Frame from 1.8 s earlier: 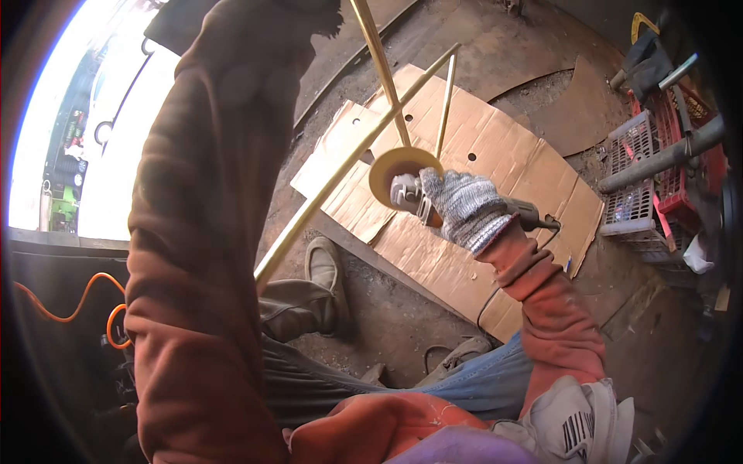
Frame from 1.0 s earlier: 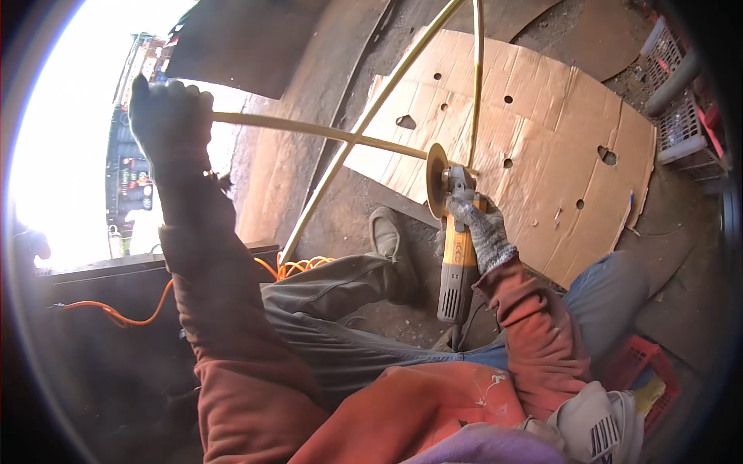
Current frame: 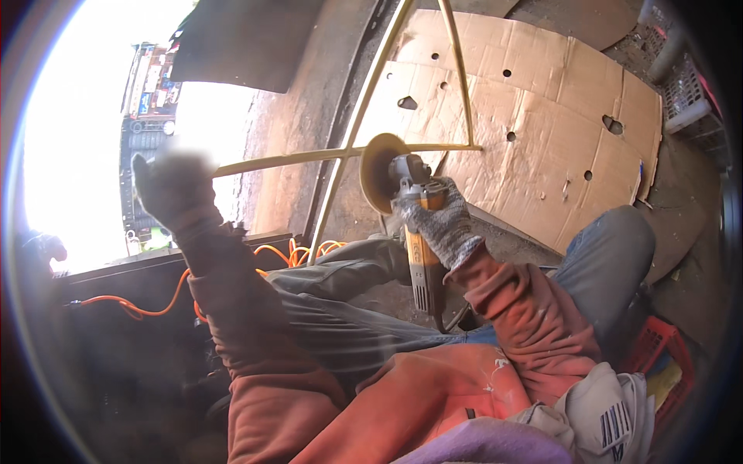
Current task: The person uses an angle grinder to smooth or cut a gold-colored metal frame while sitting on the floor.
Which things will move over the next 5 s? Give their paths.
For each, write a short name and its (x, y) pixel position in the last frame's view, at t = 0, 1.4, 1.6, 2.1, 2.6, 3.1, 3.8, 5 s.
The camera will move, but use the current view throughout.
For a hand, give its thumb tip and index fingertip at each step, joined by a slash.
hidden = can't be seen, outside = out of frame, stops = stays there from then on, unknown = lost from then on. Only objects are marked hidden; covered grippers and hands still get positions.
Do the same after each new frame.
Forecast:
yellow angle grinder: (420, 226) (446, 219) (419, 208) (423, 203) (426, 199) (412, 199) (436, 213) (644, 351)
gold metal tube frame: (346, 152) (328, 157) (325, 162) (326, 160) (326, 157) (327, 153) (327, 155) (351, 108)
left hand: (182, 151)/(178, 174) (175, 163)/(179, 171) (178, 168)/(181, 174) (178, 165)/(182, 173) (169, 155)/(174, 167) (181, 157)/(185, 164) (190, 151)/(192, 161) outside/(292, 11)
right hand: (396, 204)/(412, 187) (425, 193)/(442, 185) (404, 196)/(423, 182) (405, 196)/(420, 182) (409, 192)/(427, 178) (390, 196)/(405, 179) (424, 193)/(437, 182) (698, 345)/(677, 309)

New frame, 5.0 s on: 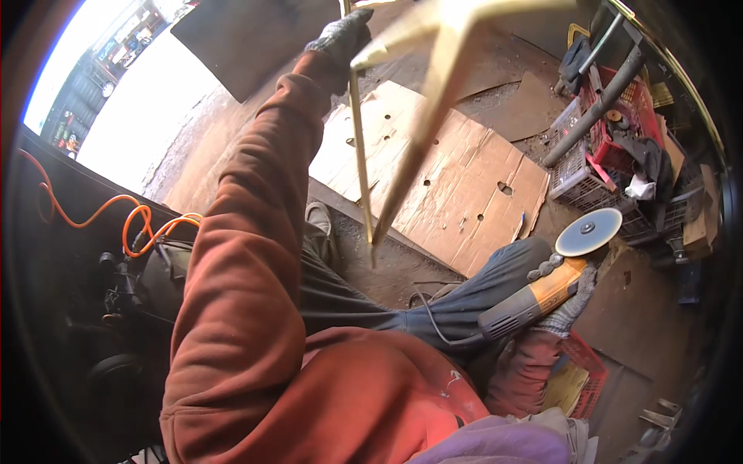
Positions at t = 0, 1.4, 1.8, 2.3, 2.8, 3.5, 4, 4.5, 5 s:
yellow angle grinder: (550, 288) (464, 266) (402, 261) (402, 209) (419, 181) (406, 183) (413, 189) (412, 198) (412, 196)
gold metal tube frame: (355, 110) (375, 158) (379, 142) (378, 141) (384, 138) (377, 134) (370, 136) (378, 142) (382, 139)
left hand: (367, 14)/(366, 34) (252, 84)/(285, 81) (280, 46)/(283, 49) (290, 51)/(290, 55) (296, 47)/(296, 51) (285, 40)/(288, 45) (281, 47)/(280, 49) (274, 55)/(274, 52) (279, 48)/(281, 47)
right hand: (593, 266)/(566, 254) (444, 272)/(460, 240) (391, 281)/(402, 245) (386, 227)/(403, 199) (401, 192)/(417, 168) (388, 189)/(408, 175) (395, 176)/(406, 171) (391, 189)/(396, 185) (393, 184)/(400, 181)

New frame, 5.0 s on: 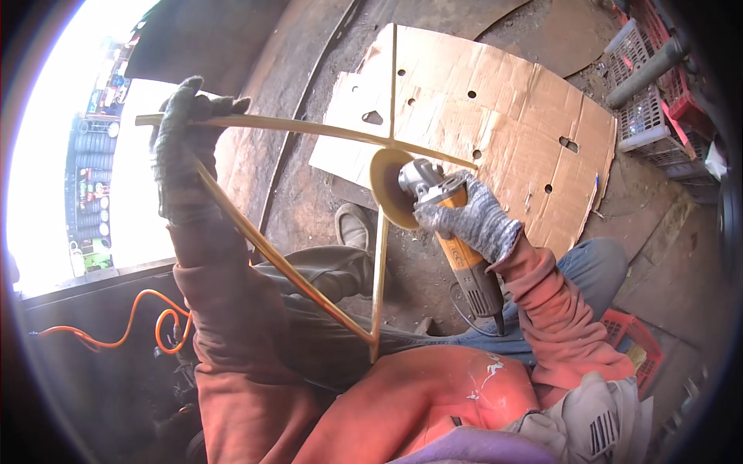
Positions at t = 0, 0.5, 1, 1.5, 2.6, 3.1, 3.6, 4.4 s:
yellow angle grinder: (450, 218) (456, 231) (460, 271) (450, 316) (459, 282) (472, 262) (481, 275) (566, 241)
gold metal tube frame: (391, 143) (395, 141) (382, 150) (373, 169) (383, 165) (384, 177) (390, 170) (400, 144)
left hand: (188, 94)/(195, 84) (194, 82)/(202, 71) (189, 60)/(203, 53) (187, 51)/(201, 46) (208, 13)/(214, 19) (196, 30)/(211, 27) (180, 63)/(209, 34) (369, 118)/(420, 131)
right hand: (420, 214)/(431, 192) (426, 230)/(429, 204) (442, 240)/(431, 235) (431, 338)/(432, 296) (444, 318)/(440, 279) (450, 298)/(458, 249) (458, 295)/(455, 264) (594, 199)/(576, 192)

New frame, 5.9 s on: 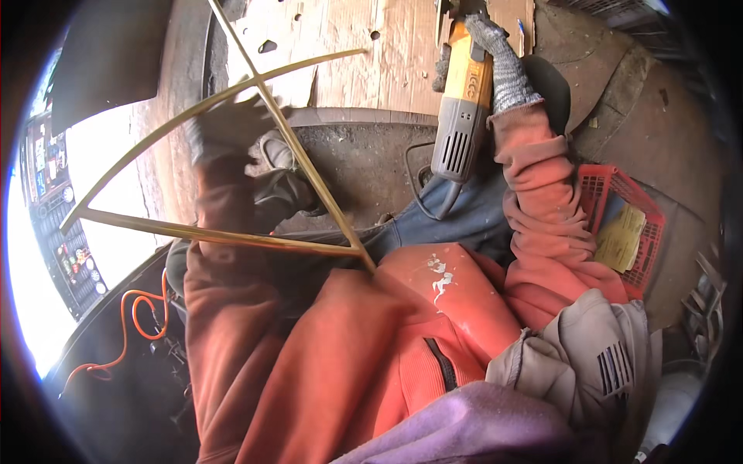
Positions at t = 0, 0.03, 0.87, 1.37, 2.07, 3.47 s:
yellow angle grinder: (467, 84) (468, 85) (343, 42) (308, 104) (341, 109) (342, 111)
gold metal tube frame: (258, 79) (258, 79) (221, 21) (237, 51) (234, 71) (241, 71)
left hand: (245, 89)/(263, 76) (243, 106)/(247, 91) (141, 31)/(158, 12) (64, 74)/(73, 63) (69, 101)/(75, 98) (51, 118)/(72, 105)
right hand: (482, 24)/(457, 37) (481, 23)/(457, 36) (321, 19)/(324, 20) (288, 99)/(301, 77) (326, 85)/(341, 83) (326, 87)/(340, 85)

